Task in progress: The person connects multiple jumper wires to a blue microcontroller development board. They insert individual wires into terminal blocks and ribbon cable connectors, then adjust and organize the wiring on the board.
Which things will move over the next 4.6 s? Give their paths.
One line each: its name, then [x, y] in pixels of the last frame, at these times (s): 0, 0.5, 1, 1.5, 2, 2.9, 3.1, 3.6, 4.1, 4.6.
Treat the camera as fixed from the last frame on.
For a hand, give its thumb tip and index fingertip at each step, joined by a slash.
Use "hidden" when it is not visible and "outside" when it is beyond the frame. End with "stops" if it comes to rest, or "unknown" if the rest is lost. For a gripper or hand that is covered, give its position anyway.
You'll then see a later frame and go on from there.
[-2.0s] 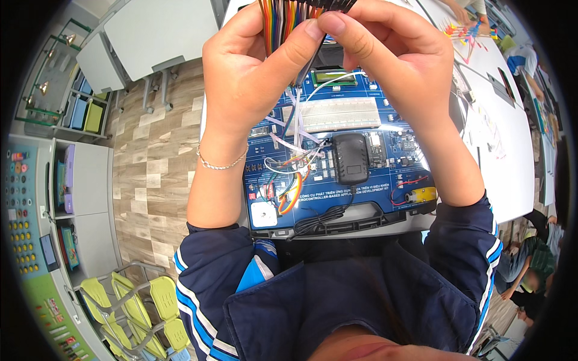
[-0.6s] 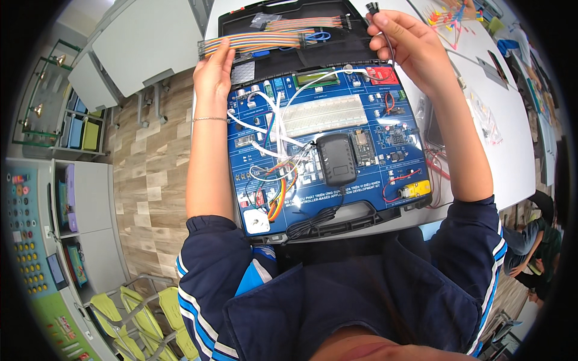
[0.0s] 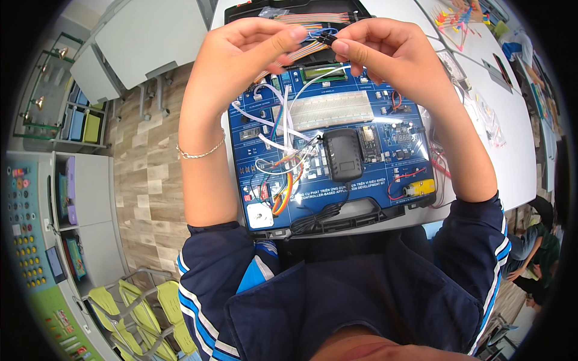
gray-purple jumper wire strip: [348, 42] [365, 51] [393, 21] [390, 20] [405, 23] [417, 111] [424, 76] [398, 73] [387, 79] [376, 86]
left hand: [299, 33]/[293, 36] [314, 41]/[314, 39] [290, 21]/[301, 21] [304, 25]/[308, 23] [306, 28]/[307, 24] [314, 62]/[328, 75] [301, 55]/[317, 60] [173, 63]/[187, 59] [173, 63]/[191, 57] [174, 63]/[191, 56]
right hand: [337, 51]/[334, 49] [335, 58]/[331, 38] [320, 88]/[327, 74] [324, 23]/[311, 22] [327, 30]/[315, 20] [347, 77]/[330, 67] [349, 77]/[340, 67] [336, 79]/[336, 78] stops

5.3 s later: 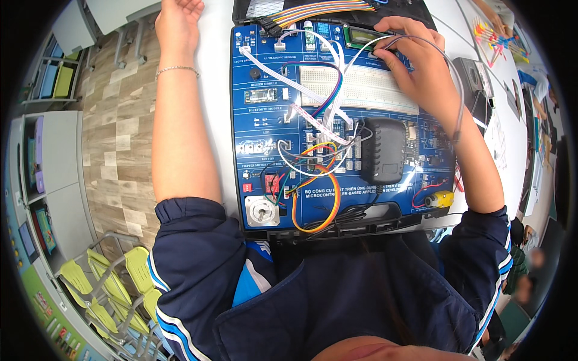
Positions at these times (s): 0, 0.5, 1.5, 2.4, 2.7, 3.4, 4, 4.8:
gray-purple jumper wire strip: [450, 65] [436, 72] [427, 76] [413, 75] [426, 73] [426, 80] [433, 79] [431, 81]
right hand: [383, 53]/[386, 51] [382, 54]/[381, 49] [383, 54]/[381, 46] [383, 56]/[380, 47] [379, 57]/[385, 53] [391, 57]/[390, 49] [390, 60]/[388, 51] [414, 146]/[410, 133]

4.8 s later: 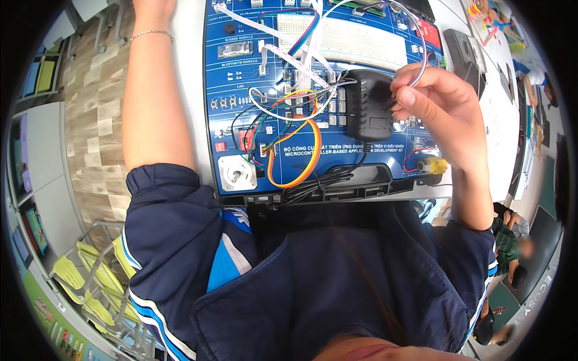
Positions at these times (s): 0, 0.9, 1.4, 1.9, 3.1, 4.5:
gray-purple jumper wire strip: [419, 32] [419, 18] [418, 18] [417, 16] [404, 9] [397, 7]
right hand: [404, 99]/[398, 86] [402, 71]/[386, 62] [404, 61]/[381, 32] [396, 58]/[379, 23] [402, 72]/[404, 56] [407, 42]/[398, 25]

